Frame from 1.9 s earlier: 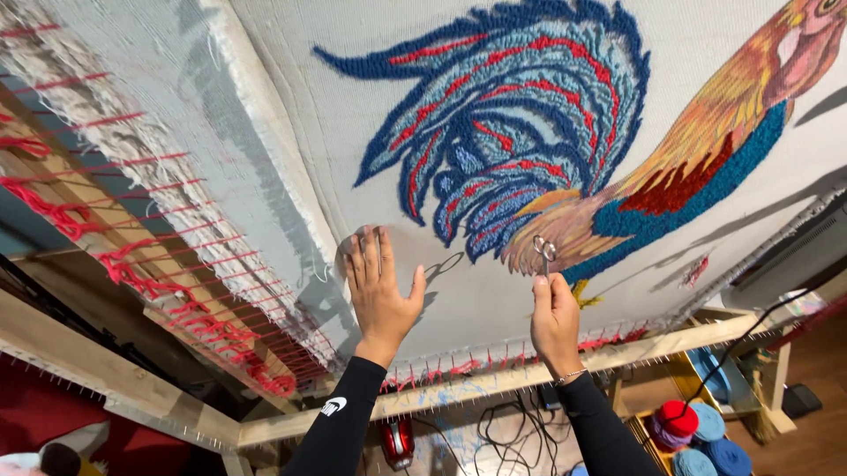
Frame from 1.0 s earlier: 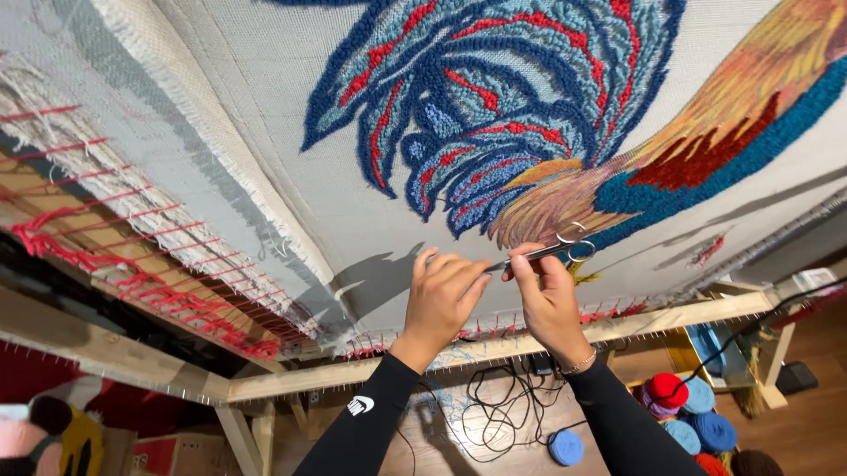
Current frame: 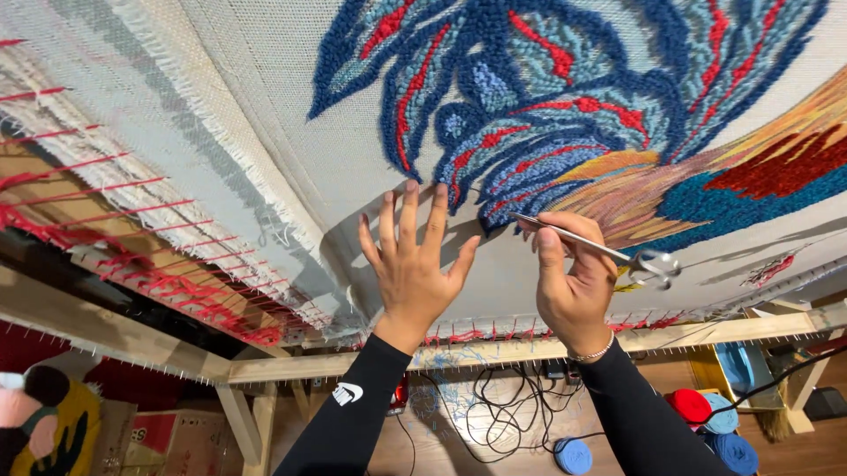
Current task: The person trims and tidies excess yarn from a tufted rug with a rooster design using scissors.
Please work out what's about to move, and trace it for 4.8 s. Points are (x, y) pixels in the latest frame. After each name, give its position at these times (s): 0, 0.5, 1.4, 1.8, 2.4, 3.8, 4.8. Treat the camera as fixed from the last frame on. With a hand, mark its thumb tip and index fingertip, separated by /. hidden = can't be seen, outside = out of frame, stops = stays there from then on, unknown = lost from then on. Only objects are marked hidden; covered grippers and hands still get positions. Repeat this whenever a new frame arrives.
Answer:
silver metal scissors: (596, 246) (543, 257) (543, 254) (537, 250) (545, 260) (612, 266) (607, 250)
left hand: (474, 237)/(441, 189) (473, 243)/(462, 201) (459, 189)/(458, 153) (461, 190)/(455, 152) (458, 196)/(455, 153) (527, 204)/(529, 160) (514, 183)/(540, 154)
right hand: (543, 234)/(545, 219) (490, 217)/(487, 202) (488, 212)/(487, 201) (484, 208)/(482, 198) (495, 217)/(492, 206) (562, 220)/(564, 207) (556, 205)/(557, 194)

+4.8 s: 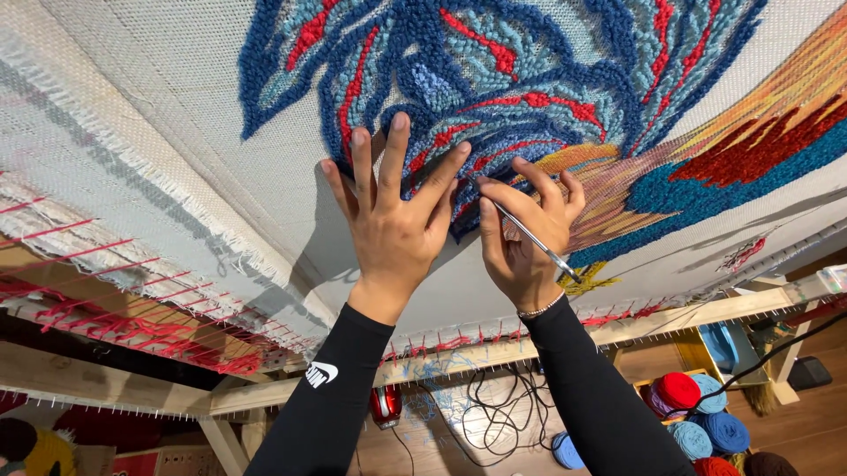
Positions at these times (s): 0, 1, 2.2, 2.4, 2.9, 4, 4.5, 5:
silver metal scissors: (532, 237) (535, 231) (504, 240) (533, 238) (516, 233) (536, 231) (542, 229) (541, 223)
right hand: (485, 200)/(483, 188) (489, 198)/(486, 187) (469, 192)/(468, 183) (482, 199)/(483, 191) (475, 187)/(476, 178) (484, 191)/(482, 182) stops

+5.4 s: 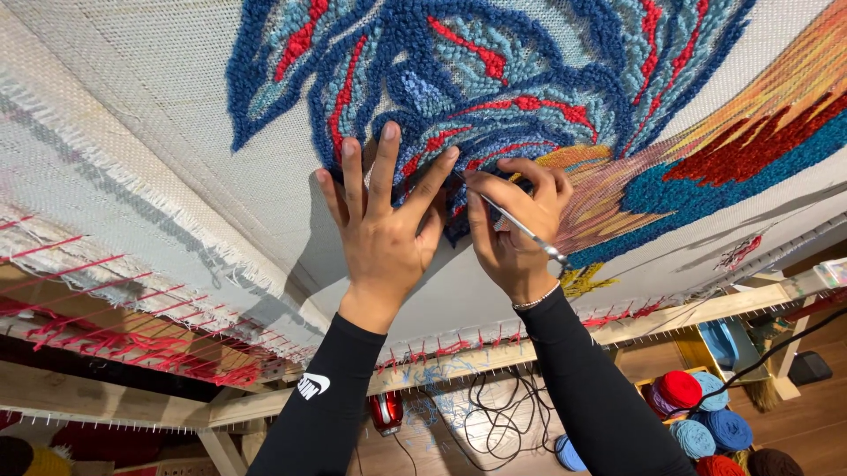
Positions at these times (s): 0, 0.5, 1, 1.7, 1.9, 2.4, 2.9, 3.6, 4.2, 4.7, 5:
silver metal scissors: (520, 226) (530, 230) (539, 226) (538, 225) (526, 224) (535, 220) (535, 222) (539, 232) (514, 231) (518, 226) (527, 228)
right hand: (470, 192)/(470, 180) (483, 189)/(481, 184) (487, 193)/(487, 186) (486, 191)/(483, 183) (477, 186)/(477, 177) (483, 191)/(485, 179) (484, 191)/(484, 181) (485, 198)/(485, 187) (463, 192)/(465, 182) (468, 195)/(467, 183) (472, 198)/(471, 186)

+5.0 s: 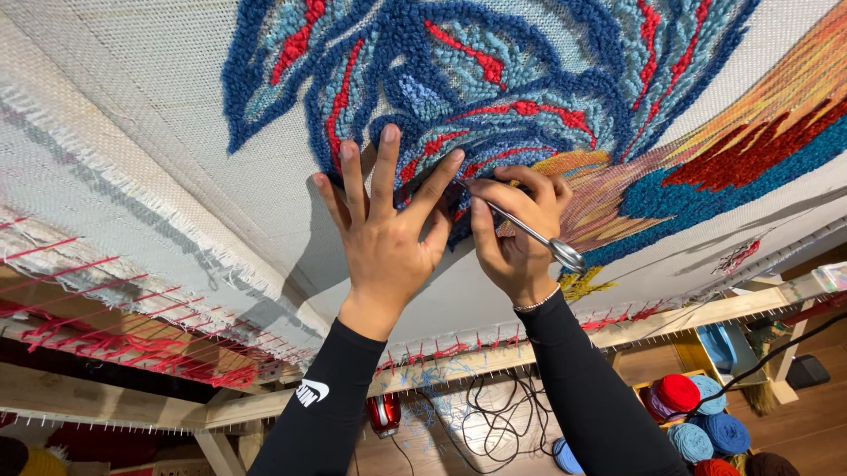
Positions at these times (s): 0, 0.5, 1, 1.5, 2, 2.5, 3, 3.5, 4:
silver metal scissors: (528, 230) (530, 234) (507, 238) (504, 237) (509, 236) (519, 241) (499, 241) (511, 241) (510, 240)
left hand: (439, 202)/(459, 158) (441, 203)/(460, 157) (424, 197)/(448, 159) stops
right hand: (473, 200)/(472, 188) (475, 204)/(474, 195) (461, 196)/(461, 192) (460, 196)/(457, 188) (463, 194)/(460, 188) (470, 208)/(468, 200) (458, 196)/(456, 194) stops

